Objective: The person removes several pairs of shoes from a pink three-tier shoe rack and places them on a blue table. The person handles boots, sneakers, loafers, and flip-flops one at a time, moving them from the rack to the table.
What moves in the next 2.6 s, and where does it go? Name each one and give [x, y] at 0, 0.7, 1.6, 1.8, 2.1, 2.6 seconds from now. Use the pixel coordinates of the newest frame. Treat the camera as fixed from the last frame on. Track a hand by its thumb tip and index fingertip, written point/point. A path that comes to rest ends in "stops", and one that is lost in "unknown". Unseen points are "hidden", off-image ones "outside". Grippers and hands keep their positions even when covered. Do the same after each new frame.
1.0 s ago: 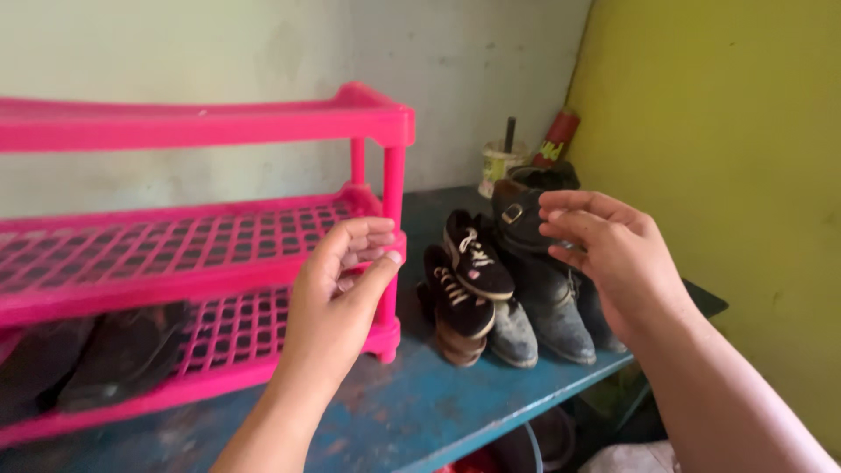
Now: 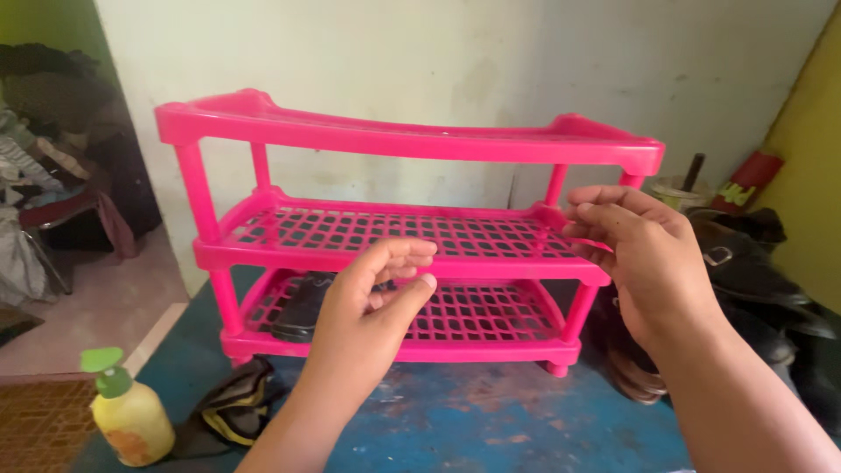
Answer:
left hand: [432, 283]/[430, 252] [301, 237]/[309, 208] [311, 311]/[314, 289] [307, 322]/[313, 304] [292, 327]/[302, 315] [274, 328]/[288, 319]
right hand: [590, 206]/[576, 201] [454, 200]/[442, 195] [398, 271]/[390, 276] [390, 291]/[385, 296] [379, 311]/[385, 325] [362, 324]/[357, 340]

